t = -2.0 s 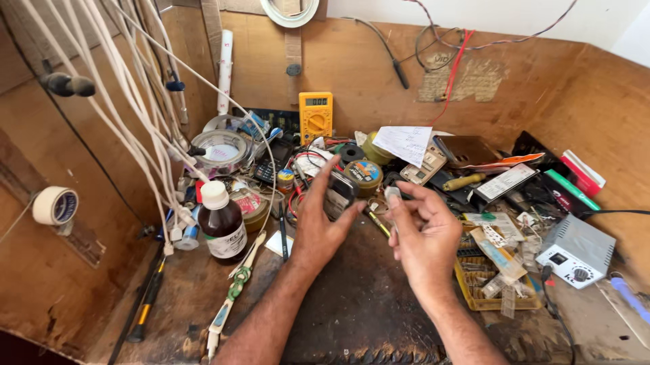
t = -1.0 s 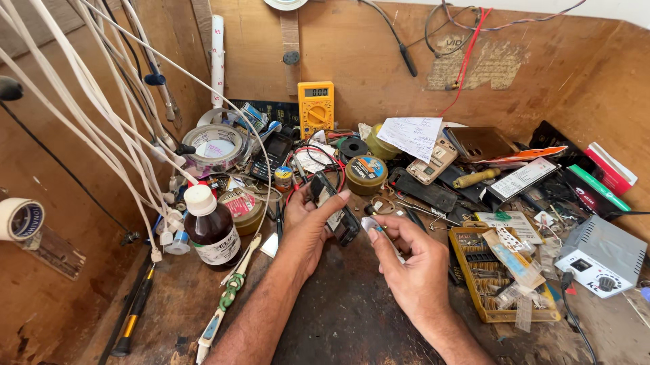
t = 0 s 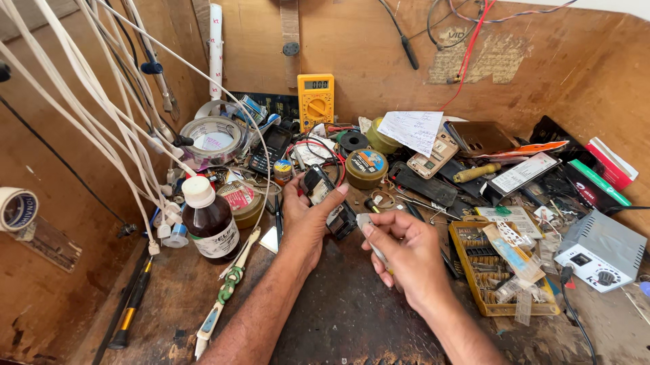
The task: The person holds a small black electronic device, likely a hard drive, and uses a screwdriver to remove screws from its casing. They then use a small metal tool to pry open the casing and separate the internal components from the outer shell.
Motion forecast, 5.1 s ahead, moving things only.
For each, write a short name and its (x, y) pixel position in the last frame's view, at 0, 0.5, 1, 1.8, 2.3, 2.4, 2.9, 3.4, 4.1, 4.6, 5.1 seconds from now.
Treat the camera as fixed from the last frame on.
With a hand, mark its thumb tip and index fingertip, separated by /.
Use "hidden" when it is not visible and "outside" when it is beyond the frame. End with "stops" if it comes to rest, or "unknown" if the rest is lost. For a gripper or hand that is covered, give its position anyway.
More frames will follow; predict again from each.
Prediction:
black phone body with white label: (328, 202) (327, 202) (330, 204) (331, 201) (332, 200) (333, 200) (328, 197) (342, 197) (343, 201) (350, 210) (338, 213)
flat metal pry tool: (373, 239) (366, 226) (366, 227) (367, 227) (374, 241) (374, 242) (369, 237) (367, 176) (370, 183) (372, 183) (384, 214)
left hand: (342, 186)/(308, 170) (339, 187)/(308, 172) (339, 188)/(316, 174) (320, 172)/(317, 167) (323, 178)/(314, 164) (321, 175)/(316, 161) (341, 183)/(314, 157) (363, 196)/(337, 165) (362, 203)/(338, 167) (361, 201)/(343, 169) (325, 177)/(341, 182)
right hand: (367, 230)/(363, 224) (365, 229)/(363, 220) (366, 229)/(363, 221) (367, 228)/(363, 220) (368, 232)/(364, 225) (367, 234)/(364, 227) (368, 231)/(363, 222) (366, 179)/(366, 170) (363, 180)/(365, 171) (370, 179)/(369, 177) (380, 203)/(380, 198)

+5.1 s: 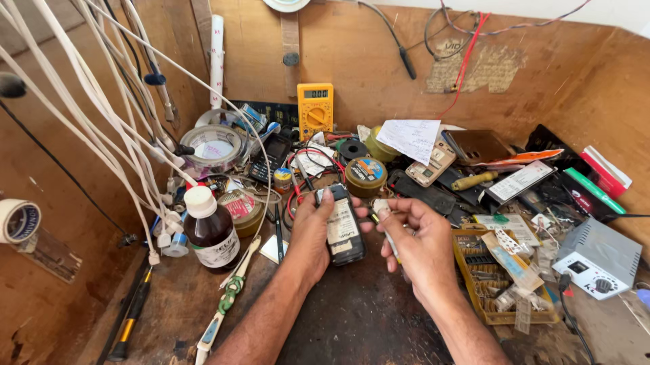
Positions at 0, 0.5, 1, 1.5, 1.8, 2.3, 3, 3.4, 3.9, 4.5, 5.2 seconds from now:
black phone body with white label: (340, 224) (343, 218) (345, 219) (348, 222) (346, 228) (350, 229) (357, 233) (353, 234) (354, 232) (352, 237) (350, 238)
flat metal pry tool: (387, 225) (373, 204) (362, 200) (368, 201) (369, 205) (377, 207) (391, 230) (387, 230) (387, 227) (385, 233) (377, 225)
left hand: (328, 188)/(344, 193) (328, 187)/(338, 183) (331, 189)/(342, 182) (334, 192)/(344, 185) (339, 195)/(348, 191) (348, 199)/(355, 193) (358, 201)/(362, 191) (380, 239)/(350, 193) (370, 234)/(350, 194) (368, 237)/(345, 200) (365, 241)/(350, 203)
right hand: (383, 214)/(382, 209) (370, 207)/(370, 193) (358, 201)/(359, 185) (363, 201)/(364, 187) (366, 206)/(365, 196) (374, 212)/(375, 201) (387, 215)/(385, 207) (379, 215)/(378, 207) (378, 215)/(377, 207) (375, 217)/(375, 211) (375, 226)/(374, 216)

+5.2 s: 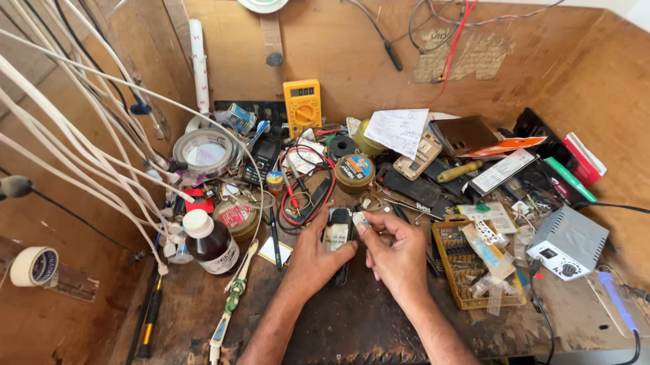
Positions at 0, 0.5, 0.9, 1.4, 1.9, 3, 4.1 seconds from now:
black phone body with white label: (338, 241) (332, 239) (334, 239) (334, 238) (336, 239) (334, 240) (319, 220)
flat metal pry tool: (363, 227) (373, 228) (364, 232) (363, 223) (366, 216) (359, 226) (375, 222)
left hand: (352, 244)/(337, 206) (351, 241)/(330, 199) (352, 242)/(333, 199) (352, 243)/(334, 197) (354, 245)/(334, 197) (348, 225)/(336, 203) (337, 225)/(307, 184)
right hand: (361, 229)/(360, 218) (368, 215)/(368, 207) (360, 216)/(360, 206) stops

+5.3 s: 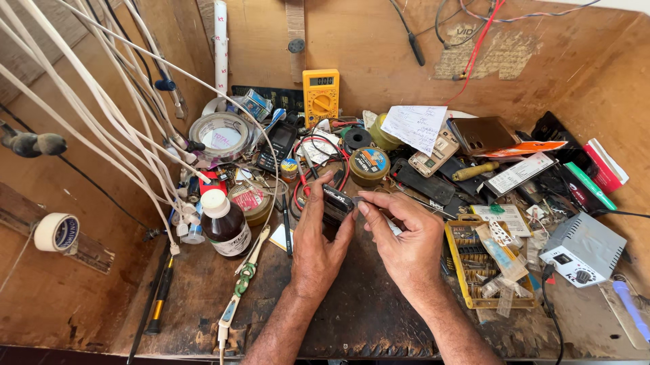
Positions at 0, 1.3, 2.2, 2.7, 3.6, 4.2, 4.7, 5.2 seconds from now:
black phone body with white label: (336, 205) (335, 205) (337, 207) (336, 212) (358, 227) (353, 237) stops
left hand: (351, 215)/(321, 171) (351, 215)/(322, 170) (350, 216)/(322, 169) (354, 214)/(321, 171) (361, 253)/(339, 184) (357, 255)/(331, 193) stops
right hand: (364, 205)/(363, 191) (363, 206)/(363, 190) (365, 207)/(366, 192) (380, 227)/(380, 222) (359, 237)/(372, 218) (359, 237)/(369, 223) (364, 235)/(369, 223) (374, 227)/(375, 223)

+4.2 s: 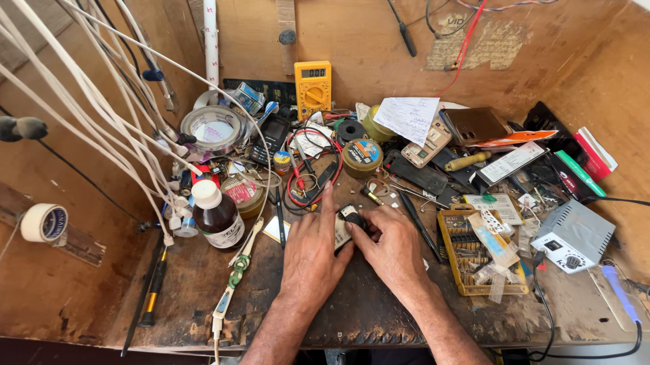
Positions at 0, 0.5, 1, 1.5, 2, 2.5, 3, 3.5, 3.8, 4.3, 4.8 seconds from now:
small black speaker cover: (354, 218) (356, 216) (364, 214) (367, 211) (383, 204) (388, 215) hidden hidden hidden (379, 215) (378, 215)
right hand: (351, 228)/(361, 214) (355, 226)/(360, 214) (366, 218)/(367, 215) (373, 217)/(370, 215) (391, 212)/(390, 191) (403, 211)/(406, 197) (353, 228)/(361, 209) (355, 227)/(363, 210) (359, 225)/(365, 212) (383, 220)/(388, 201) (382, 217)/(387, 201)

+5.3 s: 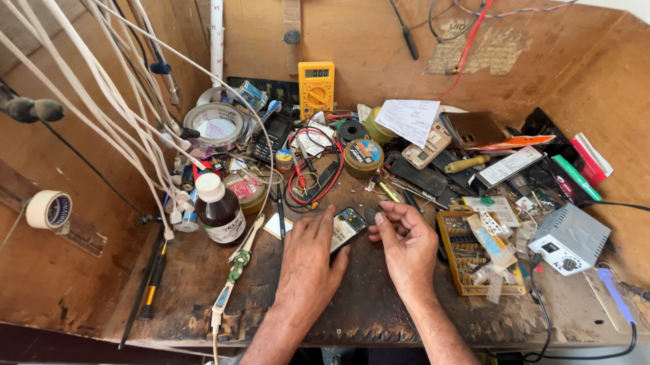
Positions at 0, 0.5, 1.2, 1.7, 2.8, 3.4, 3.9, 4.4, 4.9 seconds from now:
black phone body with white label: (343, 229) (355, 236) (345, 234) (346, 232) (364, 218) (363, 205) (355, 202) stops
left hand: (344, 251)/(328, 203) (363, 246)/(343, 203) (358, 257)/(327, 208) (351, 254)/(324, 207) (359, 243)/(327, 194) (359, 213)/(348, 177) (342, 196)/(339, 172) (355, 208)/(351, 177) (358, 210)/(354, 179)
right hand: (380, 218)/(382, 205) (378, 213)/(379, 201) (381, 212)/(384, 202) (382, 214)/(386, 205) (394, 210)/(391, 199) (395, 209)/(380, 204) (369, 219)/(376, 206) (364, 221)/(370, 217) (370, 219)/(374, 218)

